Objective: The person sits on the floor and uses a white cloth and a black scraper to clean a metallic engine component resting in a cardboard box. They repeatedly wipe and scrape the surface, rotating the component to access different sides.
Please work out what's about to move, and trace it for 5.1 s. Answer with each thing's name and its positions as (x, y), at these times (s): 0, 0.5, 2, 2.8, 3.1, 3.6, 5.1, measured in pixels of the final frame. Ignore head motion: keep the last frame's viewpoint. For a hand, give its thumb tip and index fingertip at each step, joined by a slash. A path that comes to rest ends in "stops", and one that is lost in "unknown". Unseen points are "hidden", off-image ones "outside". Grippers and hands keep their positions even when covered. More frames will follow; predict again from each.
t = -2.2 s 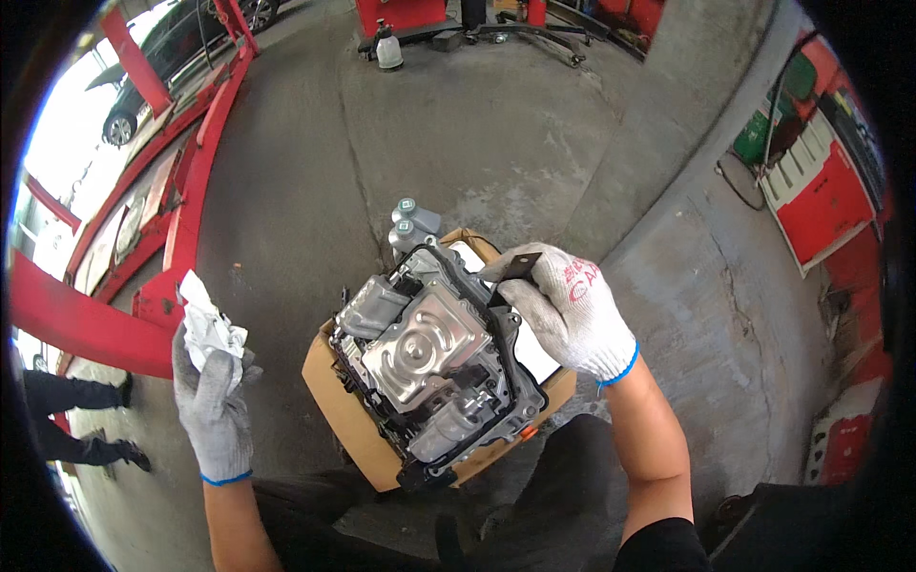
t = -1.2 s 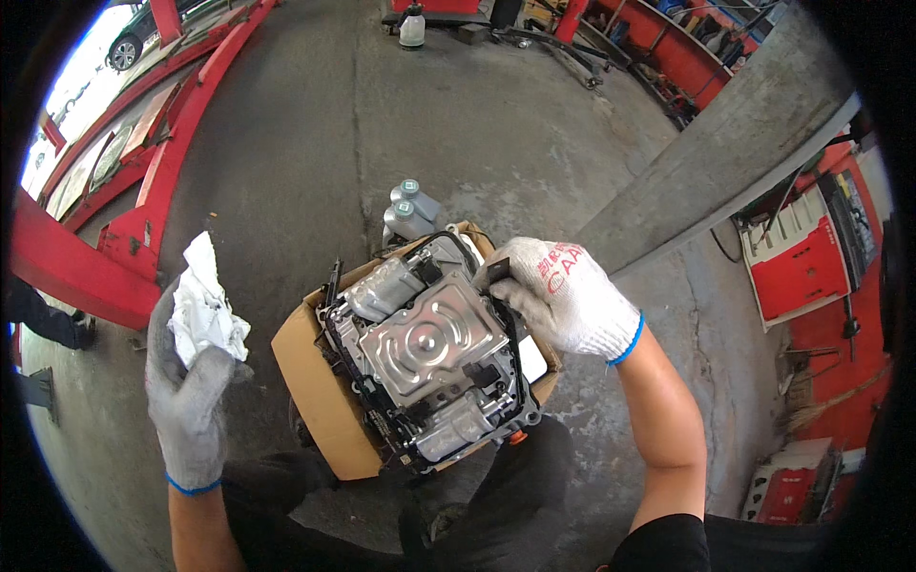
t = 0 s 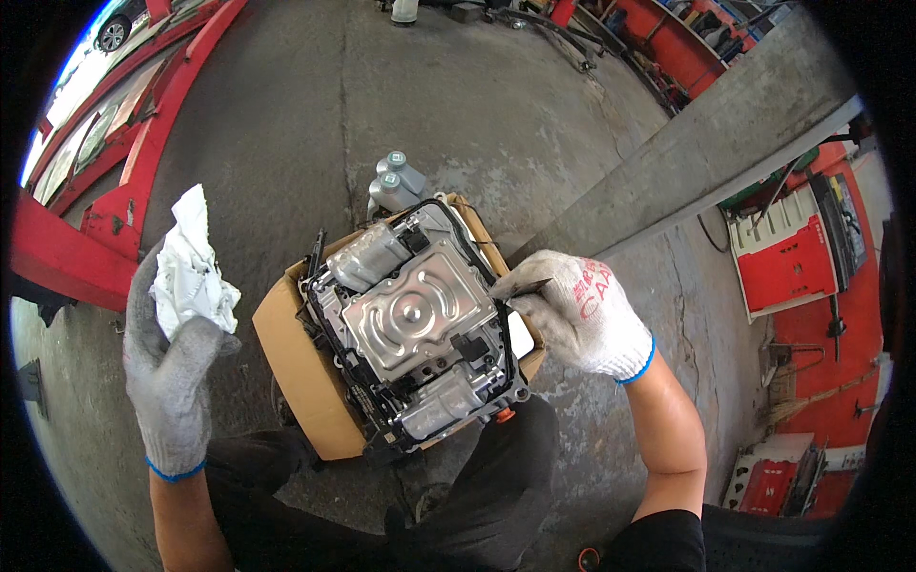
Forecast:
crumpled white cloth: (192, 273) (193, 273) (214, 270) (216, 270) (216, 269) (228, 271) (374, 363)
black scraper blade: (521, 290) (532, 283) (529, 265) (541, 270) (551, 278) (584, 290) (452, 460)
left hand: (196, 309)/(171, 248) (196, 309)/(174, 245) (220, 316)/(201, 245) (217, 306)/(196, 239) (224, 313)/(203, 244) (226, 313)/(213, 239) (380, 454)/(375, 313)
right hand: (522, 307)/(510, 290) (524, 300)/(515, 293) (525, 273)/(520, 270) (539, 268)/(521, 266) (551, 277)/(531, 275) (584, 287)/(564, 275) (449, 460)/(392, 422)

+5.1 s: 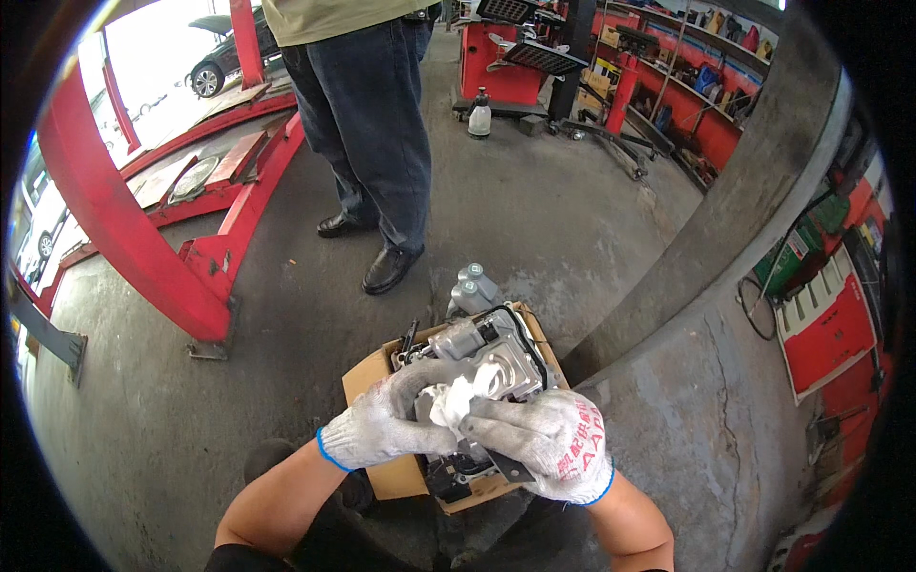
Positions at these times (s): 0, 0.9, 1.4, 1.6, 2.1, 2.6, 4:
crumpled white cloth: (458, 398) (403, 377) (312, 369) (307, 330) (353, 302) (326, 294) (345, 293)
black scraper blade: (498, 458) (571, 420) (603, 373) (604, 374) (612, 324) (549, 302) (526, 336)
left hand: (451, 455)/(461, 370) (390, 401)/(387, 342) (311, 383)/(313, 347) (296, 342)/(304, 320) (343, 311)/(351, 296) (317, 302)/(324, 284) (334, 310)/(337, 285)
right hand: (496, 462)/(467, 424) (562, 426)/(557, 407) (607, 377)/(606, 364) (602, 376)/(600, 364) (606, 327)/(607, 333) (545, 310)/(546, 309) (532, 353)/(523, 327)

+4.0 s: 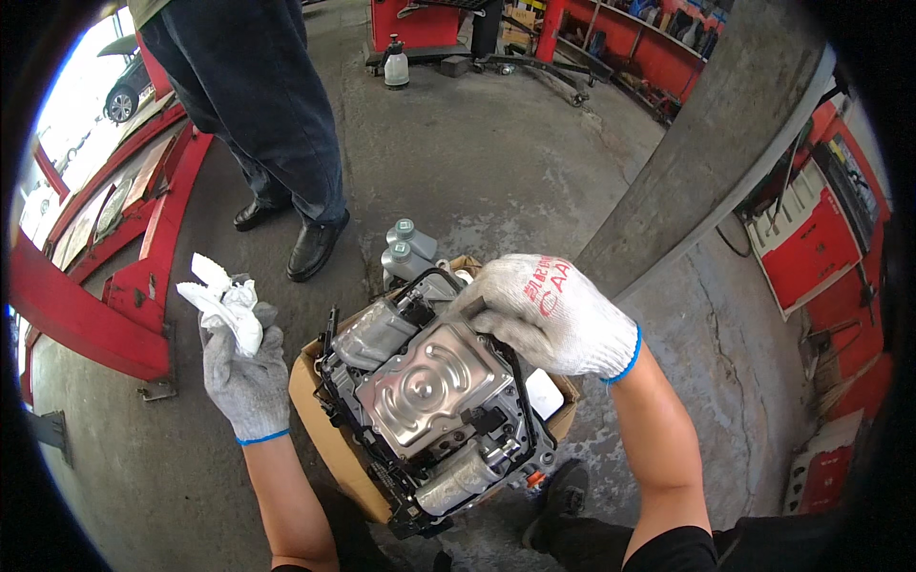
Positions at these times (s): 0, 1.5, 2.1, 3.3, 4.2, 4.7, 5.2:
crumpled white cloth: (226, 302) (363, 358) (358, 399) (245, 340) (245, 338) (234, 337) (211, 341)
black scraper blade: (472, 310) (480, 401) (478, 452) (518, 260) (482, 249) (483, 232) (458, 232)
left hand: (215, 328)/(218, 293) (360, 436)/(350, 315) (397, 462)/(355, 341) (210, 352)/(210, 306) (200, 354)/(211, 299) (197, 358)/(197, 311) (181, 359)/(181, 311)
right hand: (487, 333)/(465, 297) (458, 422)/(428, 393) (455, 466)/(404, 434) (515, 267)/(500, 264) (483, 248)/(476, 246) (481, 239)/(472, 230) (478, 238)/(441, 244)

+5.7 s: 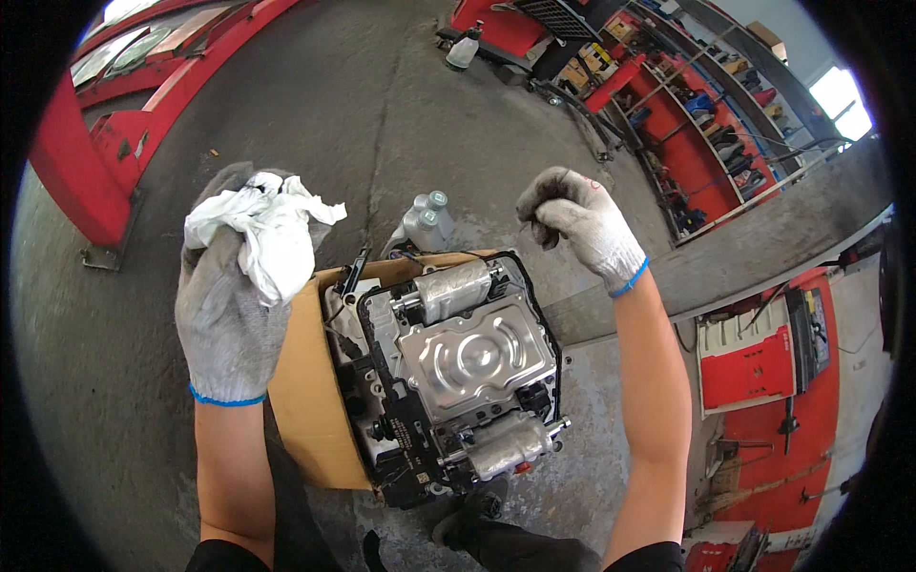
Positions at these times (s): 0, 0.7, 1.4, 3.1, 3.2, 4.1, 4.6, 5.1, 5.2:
crumpled white cloth: (269, 229) (257, 223) (258, 220) (263, 220) (267, 219) (278, 224) (418, 317) (423, 330) (420, 333)
black scraper blade: (541, 217) (523, 211) (507, 218) (544, 238) (546, 241) (594, 271) (612, 356) (490, 463) (490, 478)
left hand: (209, 236)/(235, 178) (211, 224)/(229, 180) (231, 225)/(229, 190) (223, 218)/(238, 180) (226, 216)/(241, 182) (241, 218)/(259, 178) (391, 315)/(412, 260) (414, 345)/(422, 290) (406, 345)/(419, 287)
right hand: (542, 214)/(529, 209) (513, 227)/(524, 223) (509, 232)/(525, 225) (535, 250)/(555, 255) (537, 254)/(556, 259) (579, 281)/(589, 282) (602, 374)/(598, 330) (480, 442)/(430, 400) (473, 447)/(424, 410)

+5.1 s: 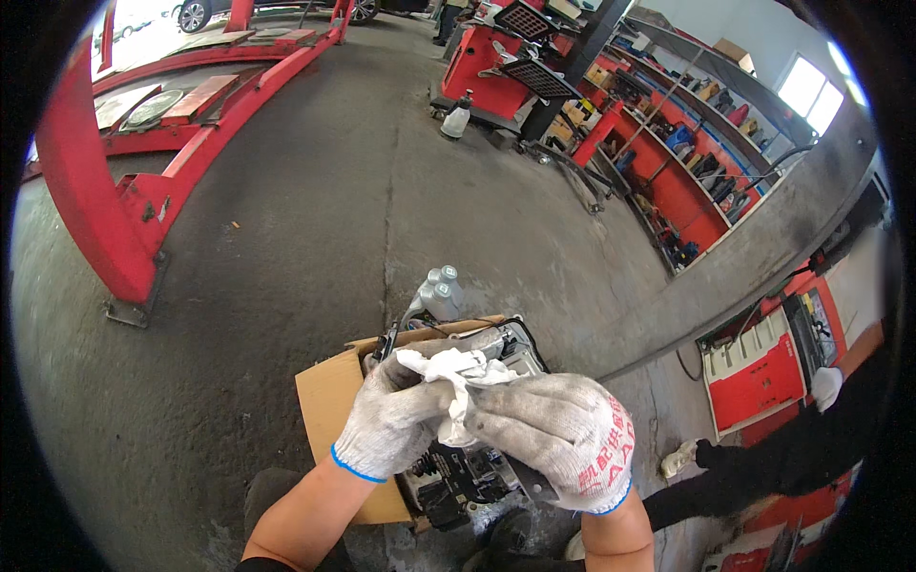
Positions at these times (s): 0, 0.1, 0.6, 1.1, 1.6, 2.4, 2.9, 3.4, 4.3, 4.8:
crumpled white cloth: (458, 380) (456, 383) (455, 376) (348, 303) (326, 295) stops
black scraper blade: (515, 460) (516, 471) (541, 481) (598, 346) (580, 334) (533, 297) (530, 301) (532, 300) (545, 344) (558, 352)
left hand: (454, 390)/(454, 352) (447, 391)/(452, 350) (433, 369)/(436, 336) (321, 300)/(317, 286) (297, 293)/(303, 270) (286, 293)/(293, 271) (291, 297)/(292, 274) stops
right hand: (506, 450)/(473, 420) (502, 454)/(469, 428) (525, 457)/(505, 440) (589, 351)/(589, 343) (573, 340)/(576, 342) (532, 306)/(547, 308) (536, 312)/(547, 313) (537, 317)/(553, 316) (553, 357)/(561, 355) (564, 369)/(579, 367)

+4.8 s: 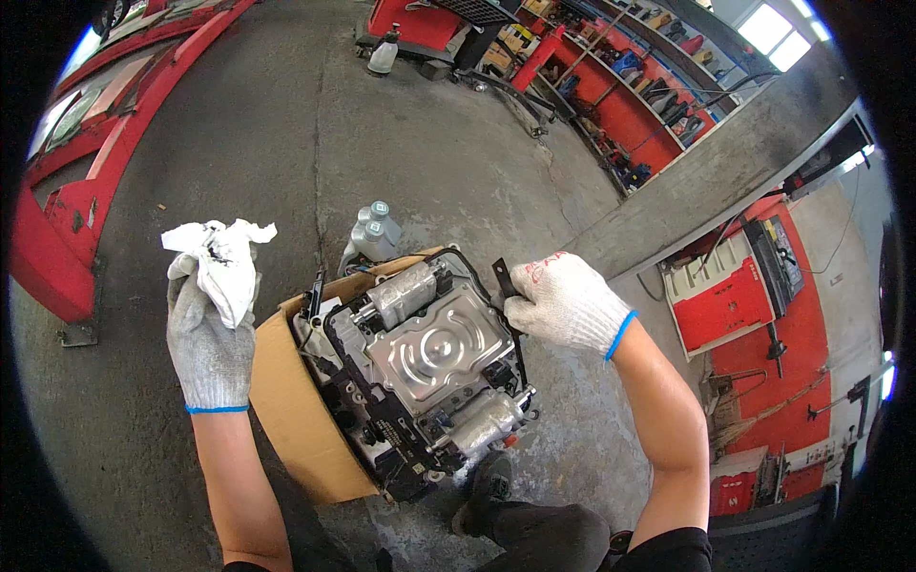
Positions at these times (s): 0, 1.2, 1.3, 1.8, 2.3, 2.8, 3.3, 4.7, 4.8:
crumpled white cloth: (223, 263) (350, 311) (349, 313) (340, 303) (231, 268) stops
black scraper blade: (507, 285) (482, 324) (437, 368) (418, 474) (535, 266) (521, 258) (498, 250) (508, 263) (508, 265)
left hand: (195, 273)/(198, 247) (324, 300)/(335, 275) (324, 304)/(334, 278) (301, 291)/(306, 270) (211, 273)/(220, 240) (227, 277)/(226, 244) (215, 274)/(225, 242) (224, 279)/(225, 246) (224, 278)/(224, 243)
right hand: (516, 303)/(534, 300) (454, 345)/(424, 282) (435, 369)/(380, 312) (420, 433)/(380, 397) (528, 271)/(533, 274) (519, 268)/(519, 266) (498, 263)/(500, 260) (508, 276)/(498, 273) (510, 277)/(499, 275)

